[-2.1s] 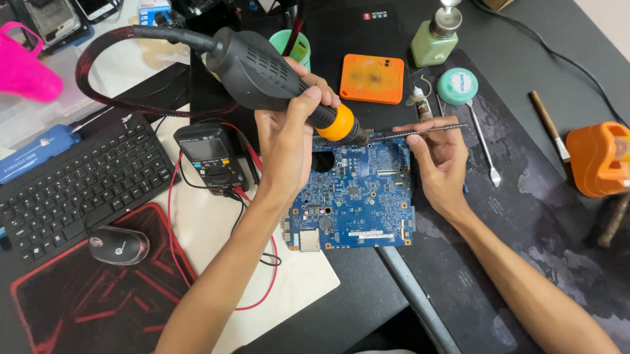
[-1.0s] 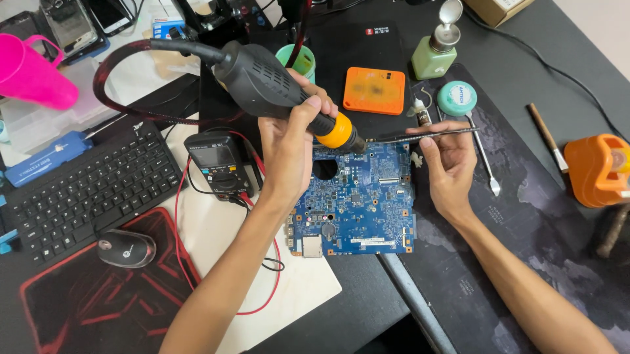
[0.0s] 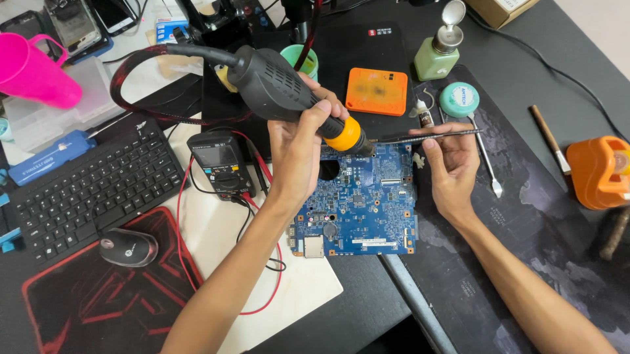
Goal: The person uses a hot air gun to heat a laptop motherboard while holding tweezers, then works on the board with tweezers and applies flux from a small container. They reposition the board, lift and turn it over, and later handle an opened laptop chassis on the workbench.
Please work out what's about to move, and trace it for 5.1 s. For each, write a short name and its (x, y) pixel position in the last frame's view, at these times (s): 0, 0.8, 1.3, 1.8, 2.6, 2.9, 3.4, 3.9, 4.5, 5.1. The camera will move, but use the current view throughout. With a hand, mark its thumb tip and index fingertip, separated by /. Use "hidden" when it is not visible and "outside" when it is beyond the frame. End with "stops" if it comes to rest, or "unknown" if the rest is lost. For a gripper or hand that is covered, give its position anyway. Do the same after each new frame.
long black tweezers: (428, 137) (428, 136) (428, 135) (428, 135) (427, 136) (427, 138) (430, 136) (432, 137) (423, 144) (420, 147)
right hand: (428, 140)/(437, 129) (428, 140)/(436, 130) (427, 139)/(435, 127) (428, 139)/(438, 128) (427, 140)/(436, 130) (428, 140)/(437, 130) (431, 140)/(441, 130) (431, 143)/(440, 131) (422, 149)/(429, 138) (417, 153)/(426, 141)

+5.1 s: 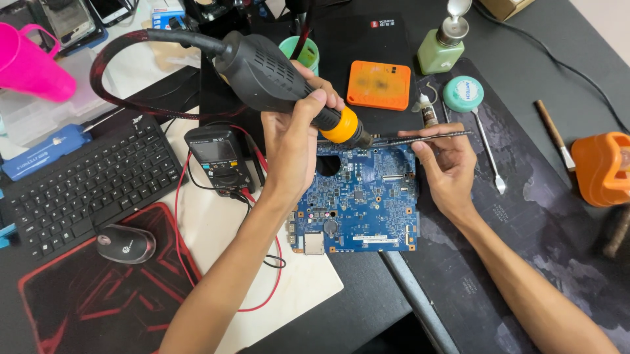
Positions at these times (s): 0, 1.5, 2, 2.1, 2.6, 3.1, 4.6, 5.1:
black hot air gun with orange collar: (285, 88) (281, 96) (282, 95) (280, 95) (278, 91) (281, 94) (278, 95) (283, 116)
long black tweezers: (420, 139) (418, 140) (419, 141) (419, 141) (418, 139) (419, 141) (426, 139) (432, 160)
left hand: (321, 96)/(312, 76) (316, 103)/(307, 83) (317, 102)/(309, 83) (316, 102)/(307, 84) (314, 100)/(305, 79) (318, 101)/(308, 82) (315, 103)/(305, 83) (314, 122)/(303, 101)
right hand: (417, 144)/(426, 132) (413, 146)/(421, 136) (415, 146)/(421, 136) (416, 146)/(421, 135) (415, 145)/(422, 135) (415, 147)/(422, 135) (425, 143)/(435, 134) (427, 163)/(436, 156)

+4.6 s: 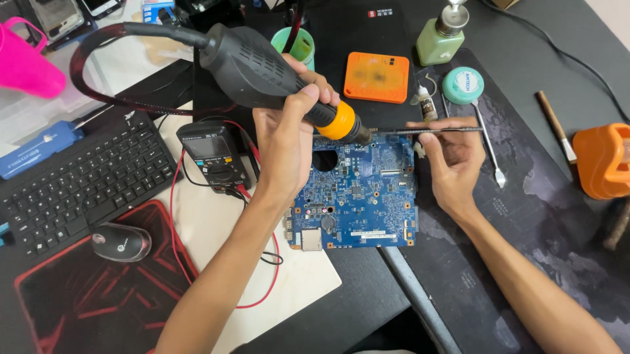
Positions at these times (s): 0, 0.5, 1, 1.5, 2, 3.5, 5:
black hot air gun with orange collar: (276, 84) (281, 106) (271, 119) (296, 96) (298, 93) (284, 95) (293, 88)
long black tweezers: (427, 131) (433, 152) (433, 162) (434, 133) (432, 136) (433, 138) (428, 145)
left hand: (314, 92)/(304, 71) (313, 113)/(302, 90) (303, 123)/(288, 99) (331, 104)/(320, 81) (331, 106)/(322, 82) (321, 108)/(312, 84) (331, 103)/(322, 77)
right hand: (425, 135)/(437, 126) (427, 156)/(437, 148) (431, 168)/(443, 160) (435, 138)/(446, 127) (429, 141)/(439, 129) (434, 142)/(445, 131) (423, 150)/(432, 138)

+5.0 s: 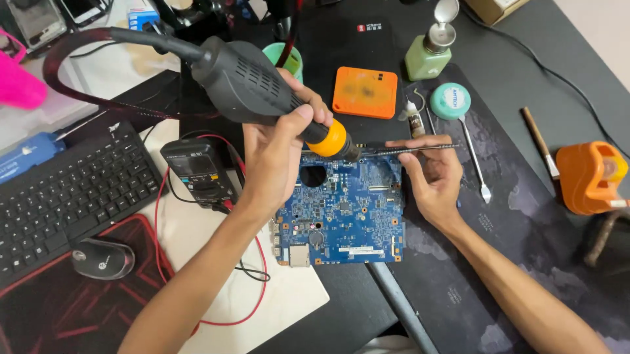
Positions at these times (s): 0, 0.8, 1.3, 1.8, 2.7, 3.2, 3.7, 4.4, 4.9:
black hot air gun with orange collar: (268, 98) (272, 97) (273, 95) (270, 96) (273, 99) (271, 102) (244, 98) (222, 115) (229, 114)
long black tweezers: (409, 149) (413, 155) (411, 155) (409, 156) (411, 158) (409, 158) (404, 160) (421, 100) (426, 102)
tiny black chip: hidden hidden hidden hidden hidden hidden (349, 166) (370, 111) (375, 111)
left hand: (307, 113)/(298, 86) (311, 111)/(301, 86) (312, 109)/(302, 83) (307, 111)/(299, 90) (309, 116)/(302, 90) (307, 118)/(300, 93) (283, 114)/(275, 90) (266, 134)/(258, 110) (270, 135)/(261, 109)
right hand: (404, 155)/(413, 143) (406, 161)/(414, 150) (405, 161)/(412, 150) (403, 162)/(410, 152) (404, 163)/(410, 153) (403, 164)/(409, 154) (399, 164)/(405, 155) (416, 102)/(424, 95) (423, 104)/(432, 97)

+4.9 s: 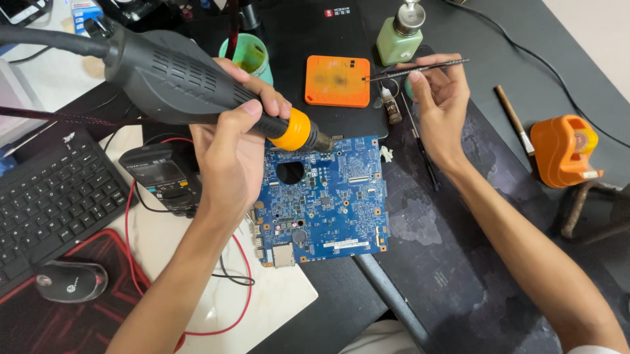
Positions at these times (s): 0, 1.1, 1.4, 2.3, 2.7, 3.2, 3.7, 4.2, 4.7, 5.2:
black hot air gun with orange collar: (207, 91) (237, 81) (239, 82) (244, 91) (246, 89) (246, 83) (253, 83) (246, 79) (251, 80) (246, 80)
long black tweezers: (416, 70) (410, 126) (405, 127) (407, 129) (409, 127) (415, 125) stops
tiny black chip: (363, 79) (379, 71) stops
left hand: (254, 111)/(242, 84) (283, 99)/(268, 62) (283, 101)/(272, 72) (285, 105)/(271, 77) (287, 106)/(276, 77) (289, 99)/(277, 68) (295, 99)/(284, 70) (290, 96)/(279, 66) stops
right hand: (413, 72)/(422, 63) (416, 130)/(427, 119) (410, 132)/(421, 120) (407, 134)/(421, 120) (410, 131)/(424, 119) (415, 129)/(430, 118) stops

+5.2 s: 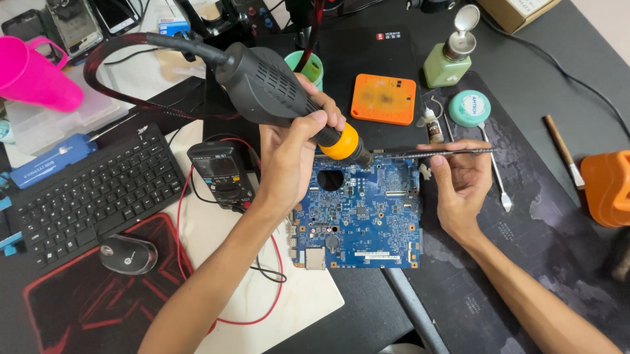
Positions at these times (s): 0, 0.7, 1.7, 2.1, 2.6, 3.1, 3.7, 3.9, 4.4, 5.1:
black hot air gun with orange collar: (285, 102) (282, 105) (283, 108) (281, 109) (273, 107) (266, 107) (266, 107) (263, 103) (275, 105) (254, 97)
long black tweezers: (436, 153) (424, 162) (419, 163) (417, 163) (418, 163) (452, 111) (453, 108) (452, 135) (433, 159) (439, 158)
tiny black chip: hidden hidden hidden hidden (366, 168) (402, 118) (402, 114) (394, 102) stops
left hand: (322, 118)/(314, 93) (319, 120)/(311, 95) (319, 124)/(312, 100) (318, 127)/(309, 101) (309, 123)/(301, 96) (303, 124)/(295, 101) (303, 125)/(296, 102) (303, 122)/(295, 96) (315, 127)/(307, 102) (301, 121)/(290, 93)
right hand: (438, 157)/(452, 147) (420, 167)/(435, 155) (415, 168)/(425, 158) (414, 169)/(423, 159) (416, 167)/(425, 157) (450, 115)/(462, 106) (451, 112)/(463, 103) (449, 137)/(462, 134) (430, 164)/(444, 153) (432, 163)/(449, 157)

